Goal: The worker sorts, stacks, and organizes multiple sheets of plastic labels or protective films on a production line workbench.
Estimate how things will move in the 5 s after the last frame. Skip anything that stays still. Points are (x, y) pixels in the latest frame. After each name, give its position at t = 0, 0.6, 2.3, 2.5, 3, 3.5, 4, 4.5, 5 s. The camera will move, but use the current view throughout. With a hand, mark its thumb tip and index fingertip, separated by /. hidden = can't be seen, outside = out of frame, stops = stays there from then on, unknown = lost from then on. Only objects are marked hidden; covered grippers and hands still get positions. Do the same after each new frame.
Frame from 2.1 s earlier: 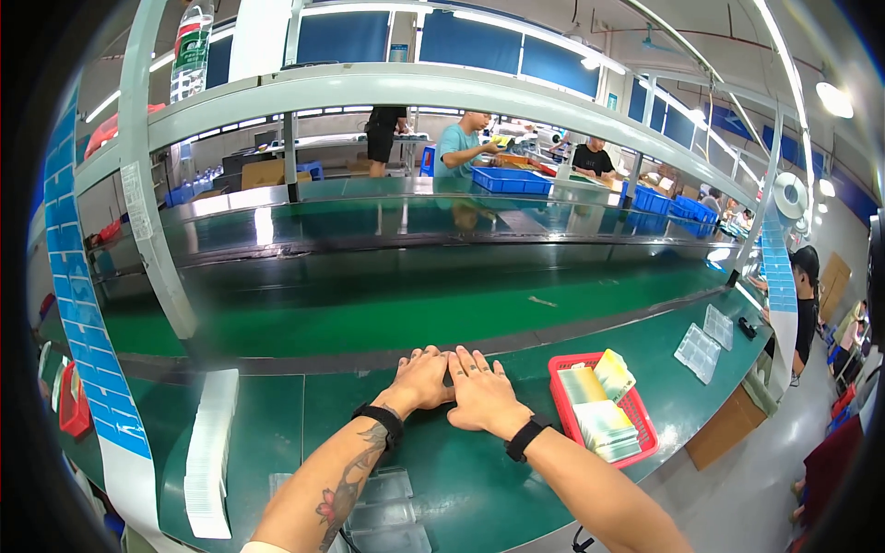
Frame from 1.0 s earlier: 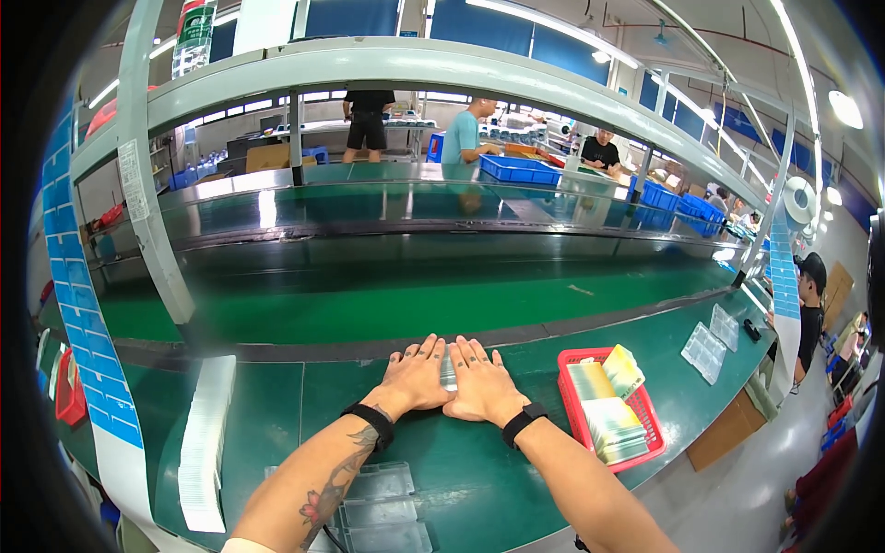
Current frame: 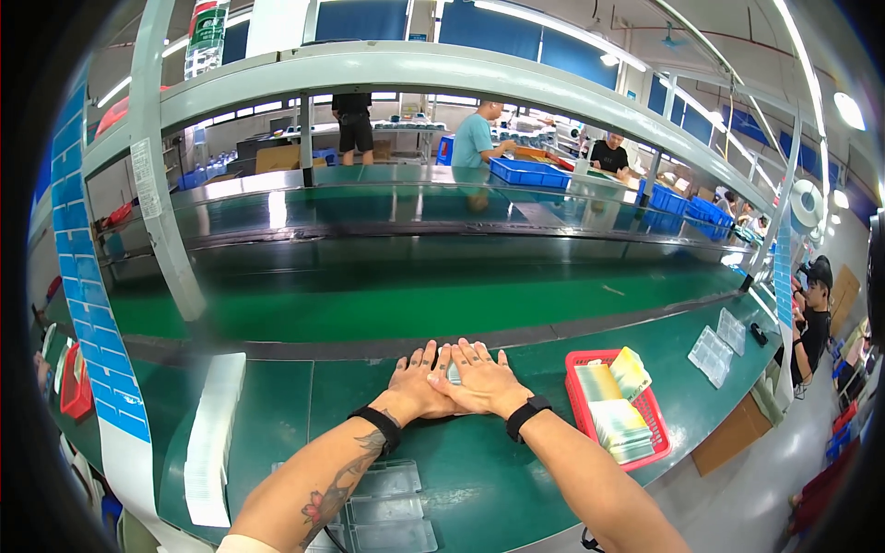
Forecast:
stack of white cards: (454, 375) (453, 375) (461, 380) (462, 381) (462, 388) (463, 394) (464, 396) hidden hidden
left hand: (469, 404)/(447, 346) (470, 413)/(446, 353) (484, 437)/(437, 383) unknown

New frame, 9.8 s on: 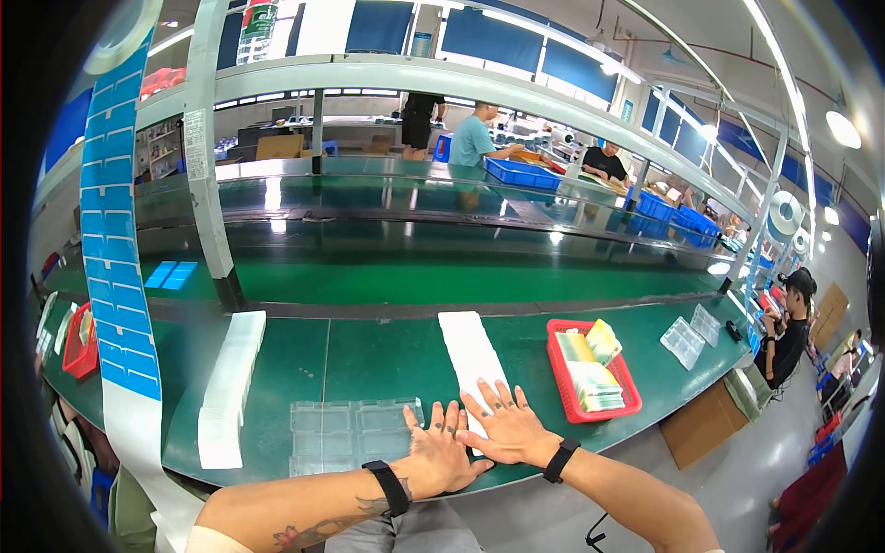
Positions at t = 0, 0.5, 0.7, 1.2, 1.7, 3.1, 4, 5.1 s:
white card: hidden hidden hidden hidden hidden hidden (236, 483) (332, 460)
white card: hidden hidden hidden hidden hidden hidden (499, 459) (382, 464)
white card: hidden hidden hidden hidden hidden hidden (236, 483) (325, 450)
white card: hidden hidden hidden hidden hidden hidden (501, 459) (385, 450)
right hand: (458, 439)/(466, 393) (462, 444)/(466, 400) (467, 446)/(472, 401) (528, 461)/(530, 437) (488, 454)/(485, 434) (508, 454)/(513, 429) (512, 463)/(516, 452) (394, 462)/(392, 455)

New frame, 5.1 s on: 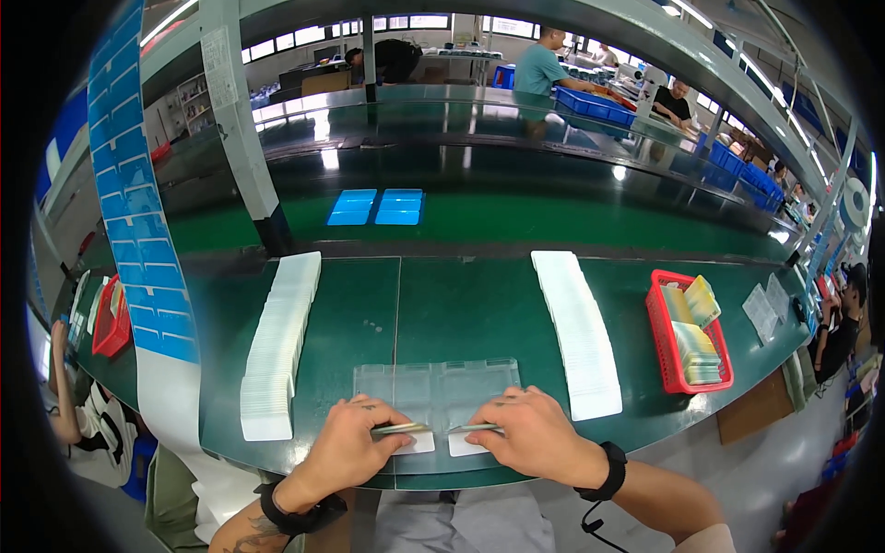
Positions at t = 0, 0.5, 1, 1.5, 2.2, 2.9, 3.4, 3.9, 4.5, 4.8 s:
white card: (401, 430) (364, 398) (409, 411) (402, 416) stops
white card: (474, 429) (515, 405) (463, 416) (479, 413) stops
white card: (401, 427) (364, 394) (408, 391) (394, 367) (404, 384) stops
white card: (474, 426) (516, 401) (466, 402) (489, 360) (471, 381) (479, 381) stops
roll strip of blue films: (134, 214) (134, 214) (134, 214) (134, 214) (134, 214) (134, 214) (134, 214) (134, 214) (145, 207) (102, 302)
blue film sheet: hidden hidden hidden hidden hidden hidden hidden hidden (179, 327) (185, 460)
left hand: (408, 440)/(408, 429) (378, 414)/(380, 407) (405, 403)/(408, 391) (389, 372)/(396, 355) (405, 424)/(402, 383) (421, 484)/(413, 425) (424, 512)/(416, 456) (393, 488)/(385, 436) (156, 386)/(152, 379) (194, 539)/(187, 530)
right hand: (482, 437)/(479, 429) (502, 414)/(506, 410) (466, 402)/(471, 394) (495, 360)/(484, 347) (467, 432)/(483, 386) (472, 488)/(478, 426) (478, 515)/(482, 455) (535, 492)/(527, 436) (532, 514)/(523, 495) outside

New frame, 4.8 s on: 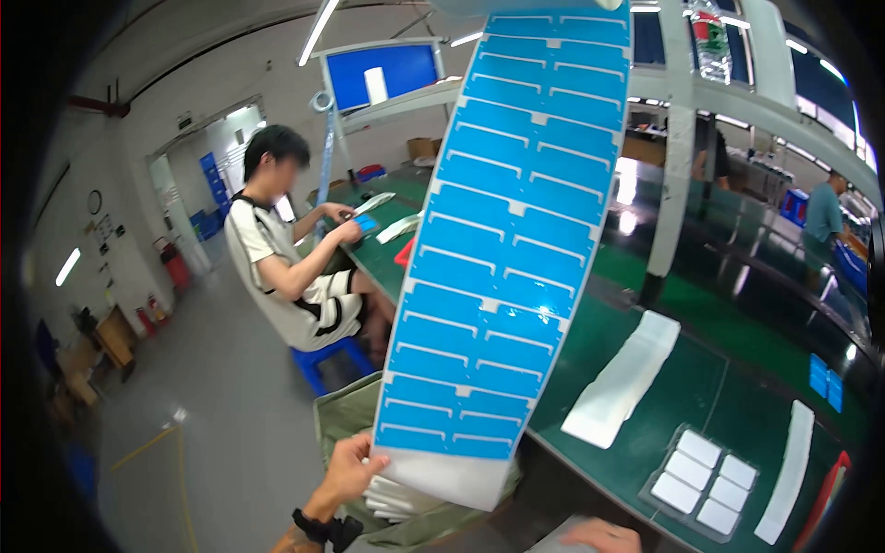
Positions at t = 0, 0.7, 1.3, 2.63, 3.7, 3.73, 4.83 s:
roll strip of blue films: (509, 249) (555, 259) (549, 210) stops
blue film sheet: (456, 404) (616, 498) outside (710, 481) (708, 483) (708, 483) (699, 487)
left hand: (388, 457)/(389, 448) (382, 485)/(382, 456) outside (666, 440)/(667, 437) (664, 450)/(661, 448) (661, 460)/(659, 458) (627, 490)/(632, 485)
right hand: outside/(564, 540) (710, 522)/(704, 508) outside (750, 503)/(745, 494) (750, 500)/(751, 488) (750, 501)/(751, 488) (749, 491)/(749, 491)

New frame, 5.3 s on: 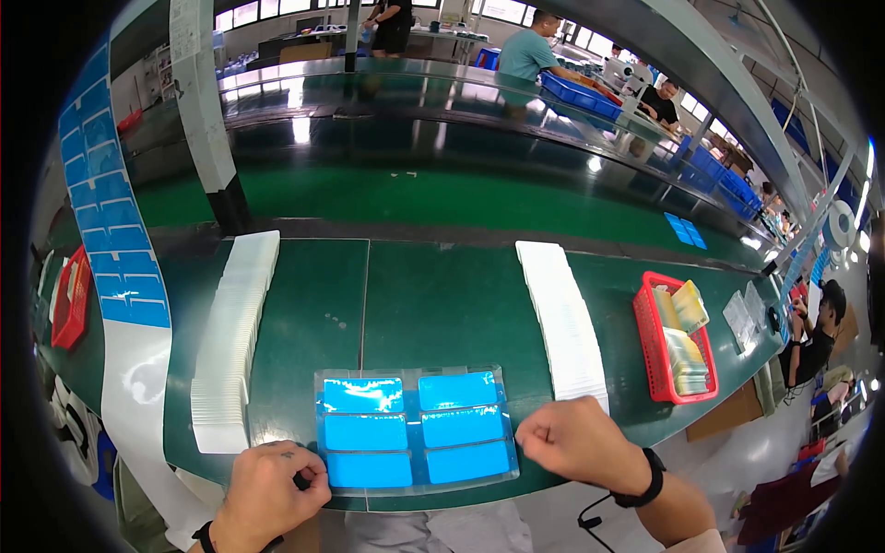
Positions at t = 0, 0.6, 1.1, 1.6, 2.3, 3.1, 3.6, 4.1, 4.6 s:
blue film sheet: (415, 430) (411, 428) (412, 433) (411, 429) (407, 430) (420, 427) (416, 425) (377, 449) (356, 186)
left hand: (317, 479)/(316, 475) (318, 480)/(313, 474) (350, 468)/(354, 437) (367, 481)/(359, 427) (366, 499)/(300, 415) (368, 396)/(370, 380) (330, 382)/(334, 362) (325, 481)/(299, 455) (309, 477)/(286, 456)
right hand: (527, 435)/(527, 436) (534, 464)/(534, 464) (488, 452)/(464, 424) (471, 450)/(468, 411) (482, 416)/(510, 442) (498, 416)/(528, 439) (490, 418)/(518, 439) (452, 436)/(509, 464) (423, 58)/(438, 91)

